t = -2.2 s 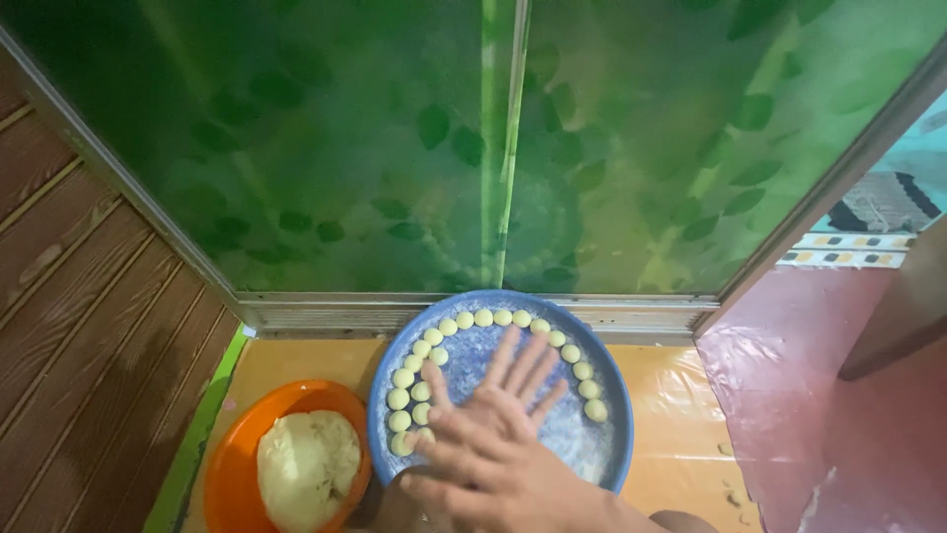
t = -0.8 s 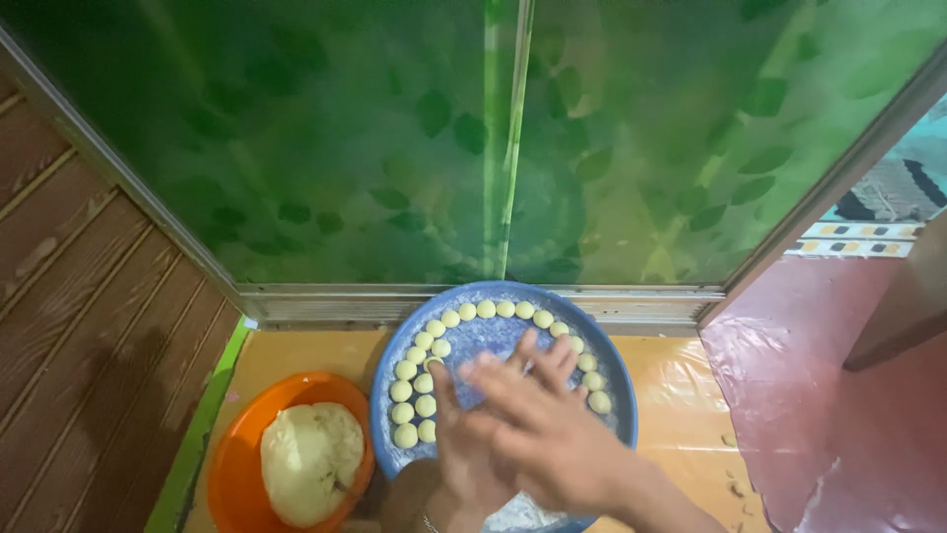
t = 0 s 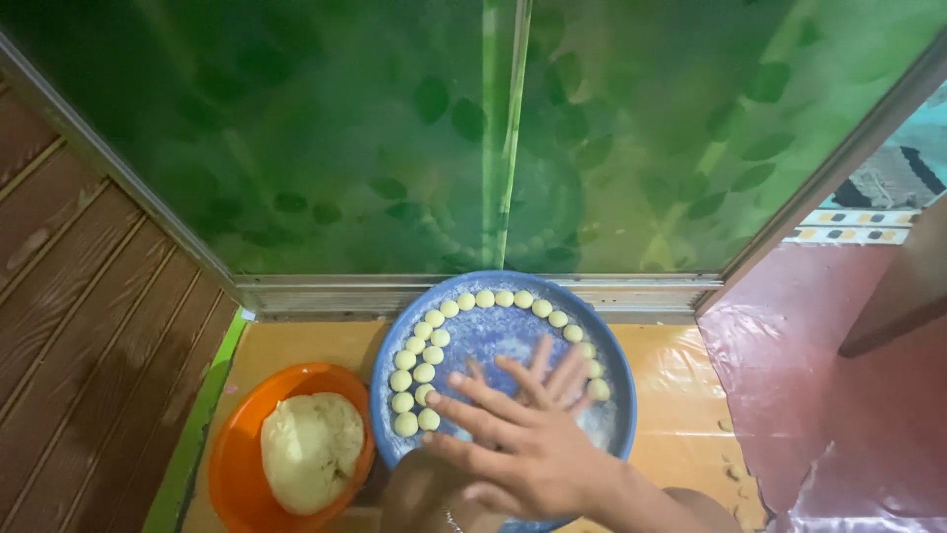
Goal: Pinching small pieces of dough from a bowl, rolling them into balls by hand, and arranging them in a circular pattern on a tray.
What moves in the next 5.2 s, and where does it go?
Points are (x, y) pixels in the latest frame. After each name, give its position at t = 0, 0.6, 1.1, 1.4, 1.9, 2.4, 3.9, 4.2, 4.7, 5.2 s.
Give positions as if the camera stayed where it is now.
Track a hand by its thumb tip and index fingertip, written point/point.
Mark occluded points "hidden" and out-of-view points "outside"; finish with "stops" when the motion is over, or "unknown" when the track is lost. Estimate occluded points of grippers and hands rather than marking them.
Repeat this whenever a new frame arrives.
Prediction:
left hand: (486, 391)/(545, 336) (457, 354)/(548, 338) (473, 363)/(567, 334) (462, 360)/(553, 324) (469, 353)/(559, 323) (448, 361)/(543, 332) (455, 359)/(557, 338) (472, 363)/(541, 340) (437, 356)/(540, 325) (445, 366)/(542, 328)
right hand: (475, 475)/(437, 425) (503, 438)/(466, 389) (466, 488)/(427, 441) (471, 487)/(435, 424) (475, 427)/(454, 369) (498, 414)/(469, 358) (483, 448)/(439, 413) (484, 441)/(445, 407) (493, 440)/(463, 405) (465, 478)/(425, 453)

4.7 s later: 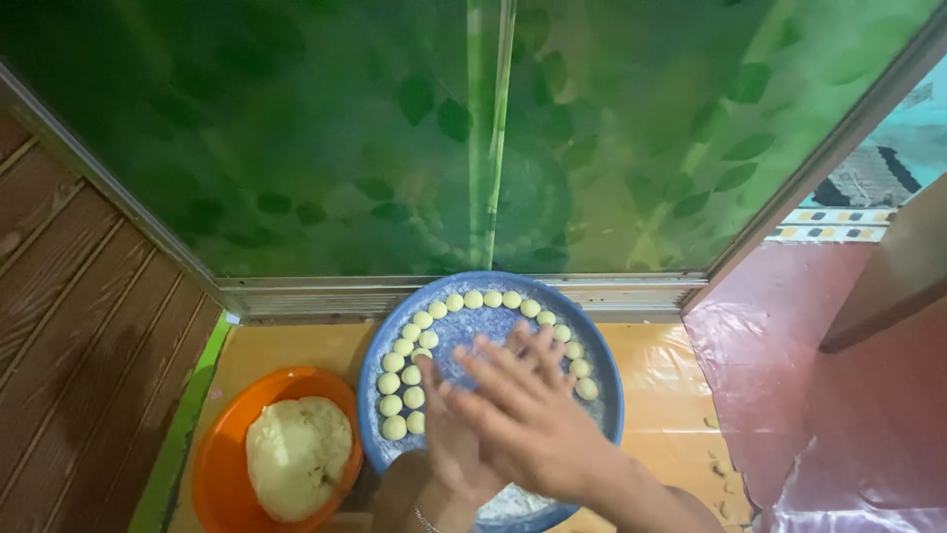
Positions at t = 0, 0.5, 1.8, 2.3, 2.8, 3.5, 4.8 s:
left hand: (422, 362)/(524, 326) (431, 371)/(526, 329) (452, 384)/(522, 340) (431, 371)/(532, 337) (435, 364)/(532, 331) (415, 361)/(514, 329) (470, 372)/(553, 344)
right hand: (480, 443)/(448, 409) (452, 483)/(411, 460) (447, 490)/(401, 456) (476, 443)/(442, 404) (467, 459)/(435, 416) (472, 440)/(442, 388) (468, 448)/(428, 413)

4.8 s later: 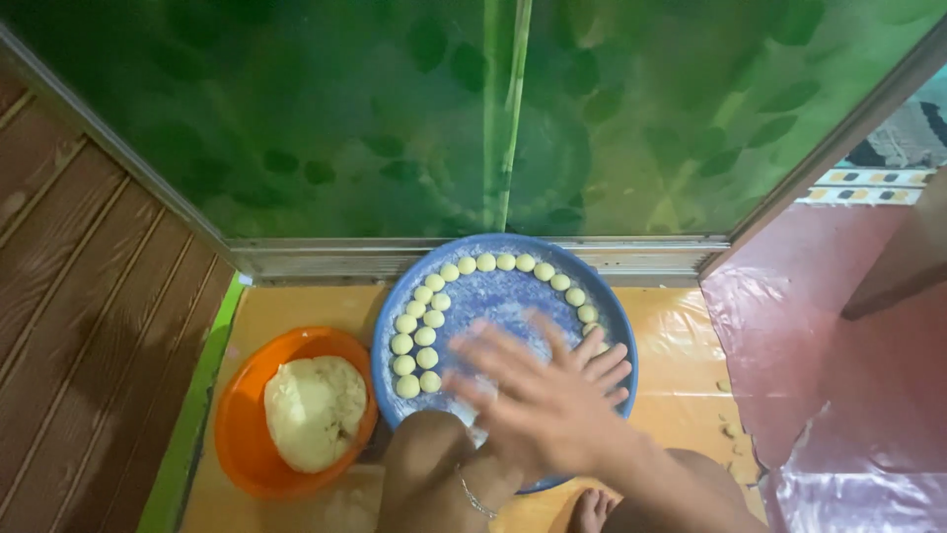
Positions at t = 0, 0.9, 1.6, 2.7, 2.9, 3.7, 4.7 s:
left hand: (487, 343)/(575, 318) (447, 333)/(549, 309) (465, 337)/(565, 317) (462, 370)/(535, 339) (458, 336)/(562, 319) (479, 368)/(543, 319) (510, 372)/(555, 319)
right hand: (485, 421)/(444, 384) (496, 399)/(477, 336) (497, 400)/(485, 336) (509, 398)/(493, 328) (545, 356)/(531, 297) (493, 431)/(458, 354) (509, 422)/(470, 331)

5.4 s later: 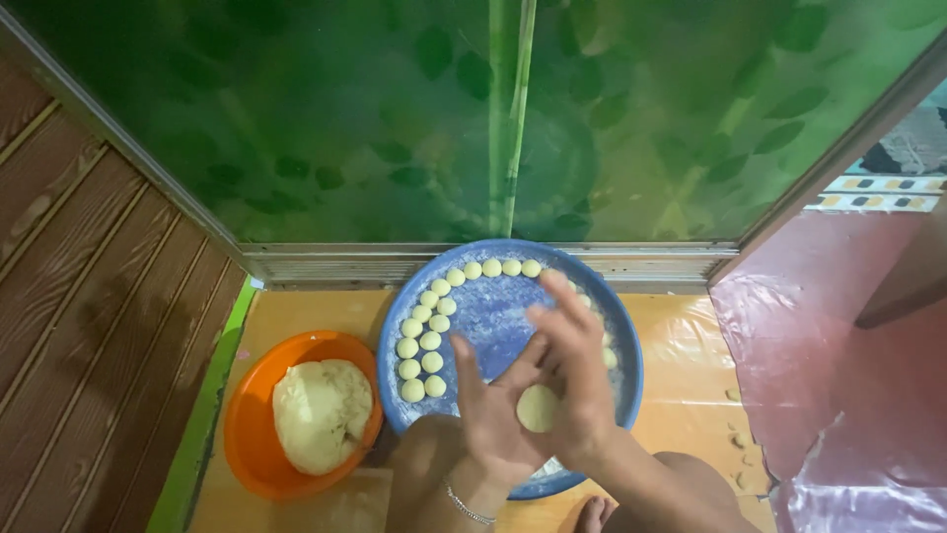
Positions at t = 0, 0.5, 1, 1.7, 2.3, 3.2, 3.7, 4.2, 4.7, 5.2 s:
small round dough ball: (539, 409) (533, 409) (550, 430) (549, 425) (548, 422) (461, 382) (384, 391) (449, 282) (440, 281) (438, 278)
left hand: (449, 336)/(556, 318) (459, 353)/(552, 309) (502, 348)/(596, 341) (474, 343)/(566, 333) (491, 346)/(579, 331) (365, 340)/(447, 276) (314, 343)/(379, 282) (458, 450)/(448, 399) (504, 460)/(501, 417) (493, 457)/(506, 418)
right hand: (523, 357)/(538, 312) (538, 443)/(503, 342) (514, 371)/(512, 293) (501, 382)/(492, 307) (520, 354)/(494, 308) (502, 363)/(489, 317) (443, 375)/(433, 351) (469, 273)/(469, 271) stops

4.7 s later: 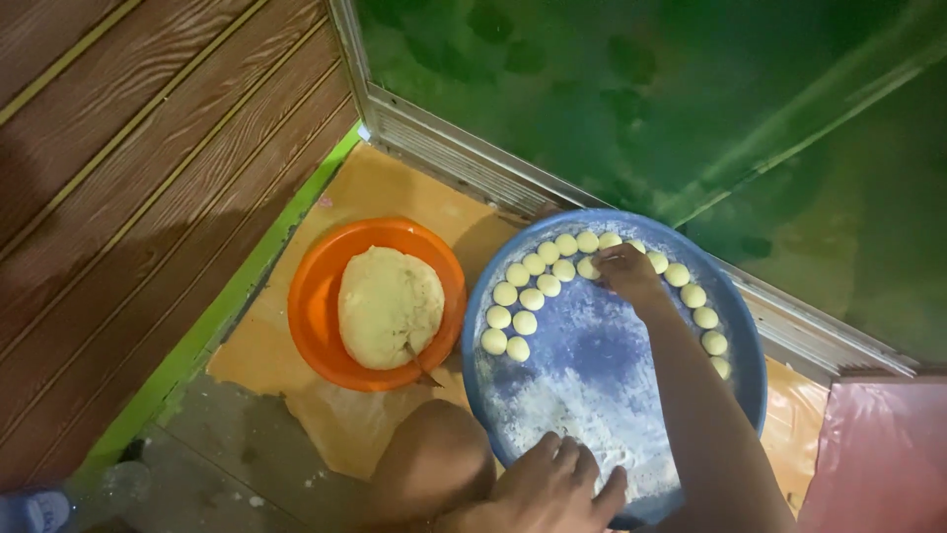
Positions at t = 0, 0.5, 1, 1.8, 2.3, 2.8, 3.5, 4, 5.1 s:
small metal knife: (417, 363) (417, 363) (417, 363) (417, 363) (447, 353) (481, 342) (442, 355) (433, 349) (428, 353)
left hand: (607, 521)/(614, 465) (590, 505)/(625, 474) (591, 505)/(628, 475) (411, 333)/(415, 308) (410, 330)/(423, 318) (416, 313)/(416, 310) (419, 329)/(422, 315) (409, 332)/(416, 321) (418, 335)/(415, 338)
right hand: (600, 264)/(598, 258) (605, 266)/(603, 258) (594, 280)/(606, 274) (534, 310)/(529, 292) (420, 393)/(421, 385) (461, 354)/(457, 344) (459, 364)/(455, 352) (448, 367)/(433, 358) (436, 366)/(433, 357)

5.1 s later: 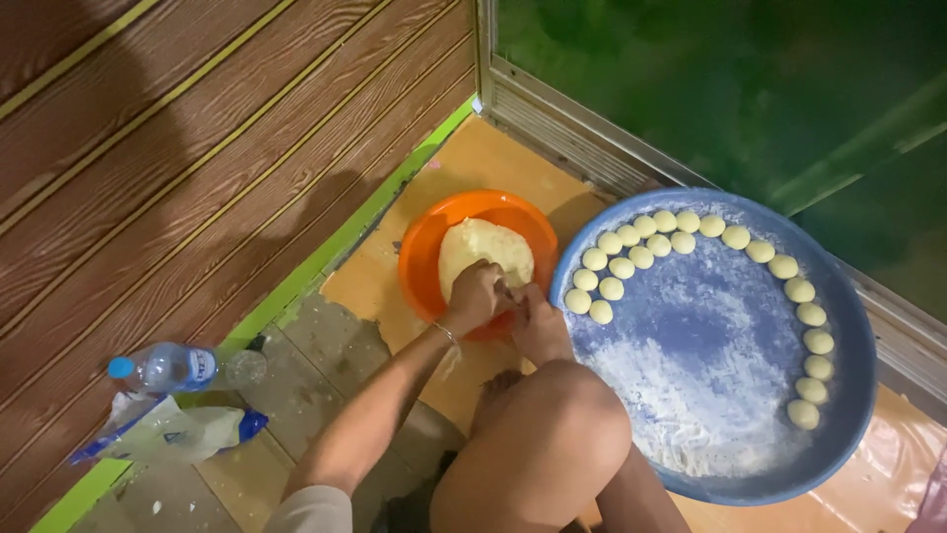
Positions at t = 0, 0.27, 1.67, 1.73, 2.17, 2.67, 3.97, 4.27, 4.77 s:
small metal knife: (513, 296) (530, 275) (509, 301) (509, 301) (519, 300) (515, 285) hidden hidden (517, 298)
small ragged piece of dough: hidden hidden (491, 281) (490, 281) (492, 275) (492, 290) hidden hidden (455, 242)
left hand: (503, 284)/(499, 286) (497, 264)/(498, 258) (487, 266)/(481, 273) (484, 266)/(480, 274) (501, 257)/(494, 261) (501, 304)/(493, 289) (512, 302)/(508, 297) (498, 269)/(495, 271) (453, 202)/(457, 222)
right hand: (519, 309)/(518, 301) (531, 299)/(529, 293) (516, 320)/(509, 307) (516, 320)/(509, 308) (519, 313)/(515, 304) (524, 309)/(520, 295) (512, 314)/(517, 317) (509, 316)/(516, 314) (511, 321)/(518, 324)

